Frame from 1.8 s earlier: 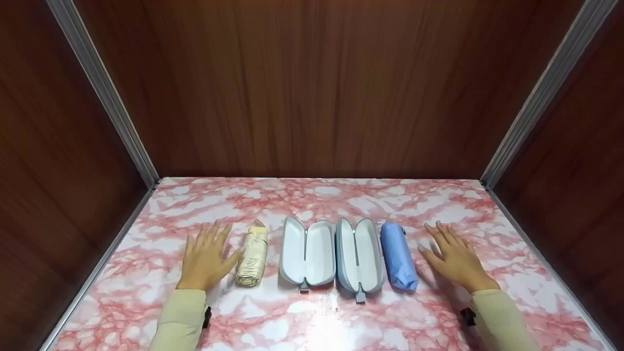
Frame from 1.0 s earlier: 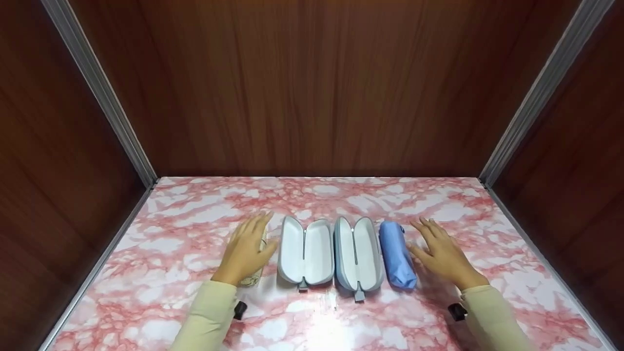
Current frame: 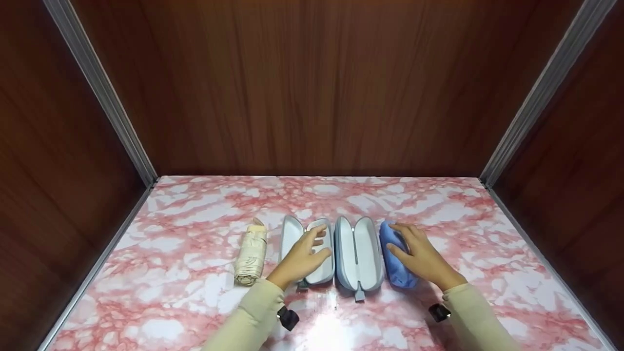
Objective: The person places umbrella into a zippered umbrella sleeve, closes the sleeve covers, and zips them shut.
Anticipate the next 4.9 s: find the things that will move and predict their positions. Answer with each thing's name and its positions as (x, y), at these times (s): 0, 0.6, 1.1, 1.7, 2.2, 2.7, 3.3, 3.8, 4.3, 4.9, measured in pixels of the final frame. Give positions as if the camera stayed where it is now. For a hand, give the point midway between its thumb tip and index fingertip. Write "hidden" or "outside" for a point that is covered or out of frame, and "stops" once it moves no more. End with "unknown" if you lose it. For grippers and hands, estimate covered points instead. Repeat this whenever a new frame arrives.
left hand: (334, 232) (351, 227) (353, 231) (349, 236) stops
right hand: (393, 233) (383, 233) (380, 236) (381, 238) (381, 240) (381, 238) (401, 235) (399, 236) (401, 236) (398, 228)

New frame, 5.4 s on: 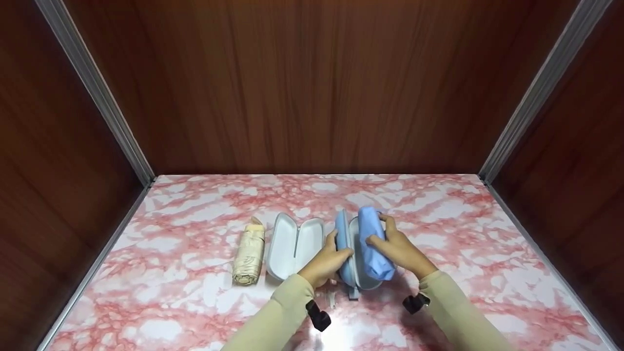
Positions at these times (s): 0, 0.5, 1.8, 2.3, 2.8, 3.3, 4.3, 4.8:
left hand: (349, 235) (349, 235) (354, 232) (355, 232) (363, 239) (372, 246) (375, 250) (376, 250)
right hand: (377, 223) (372, 225) (372, 232) (377, 249) (380, 249) (384, 249) (388, 240) (381, 222)

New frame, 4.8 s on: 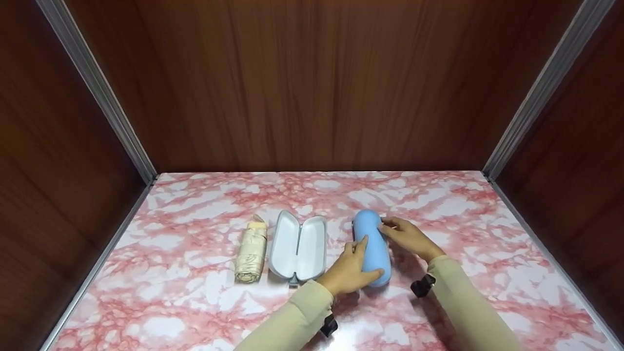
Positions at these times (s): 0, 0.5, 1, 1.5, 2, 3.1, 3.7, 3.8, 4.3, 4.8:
left hand: (379, 248) (380, 248) (383, 249) (385, 248) (378, 246) (357, 215) (358, 220) (357, 221) (351, 219) (345, 213)
right hand: (383, 220) (382, 222) (386, 225) (384, 235) (382, 235) (378, 238) stops

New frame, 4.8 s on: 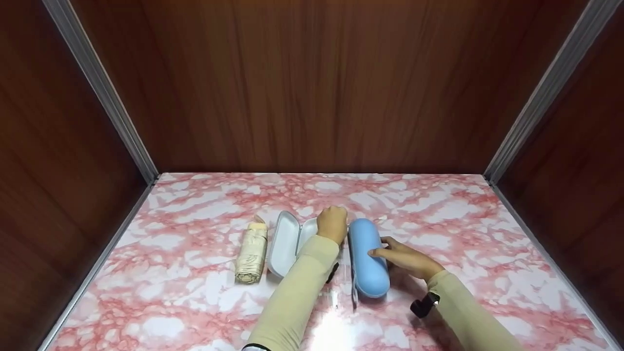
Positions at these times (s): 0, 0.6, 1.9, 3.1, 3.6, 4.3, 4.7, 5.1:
left hand: (346, 215) (348, 215) (348, 216) (353, 214) (361, 232) (365, 240) stops

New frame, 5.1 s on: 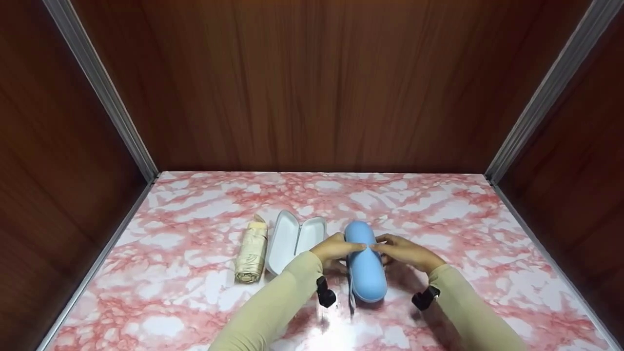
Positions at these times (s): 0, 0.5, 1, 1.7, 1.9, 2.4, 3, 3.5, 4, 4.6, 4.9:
right hand: (377, 241) (375, 223) (360, 215) (351, 217) (351, 217) (356, 213) (359, 212) (363, 213) (366, 214) (368, 219) (370, 221)

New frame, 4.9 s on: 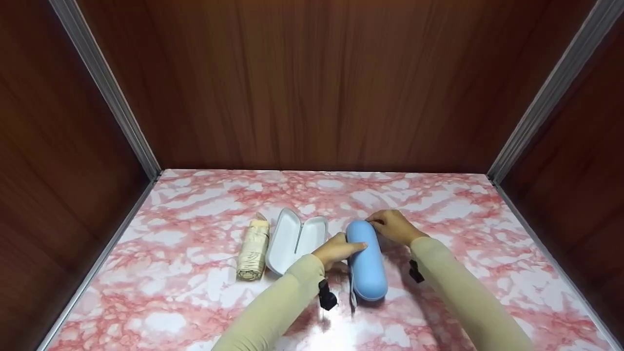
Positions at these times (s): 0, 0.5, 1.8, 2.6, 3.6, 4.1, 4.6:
right hand: (372, 220) (373, 221) (377, 224) (380, 228) (381, 233) stops

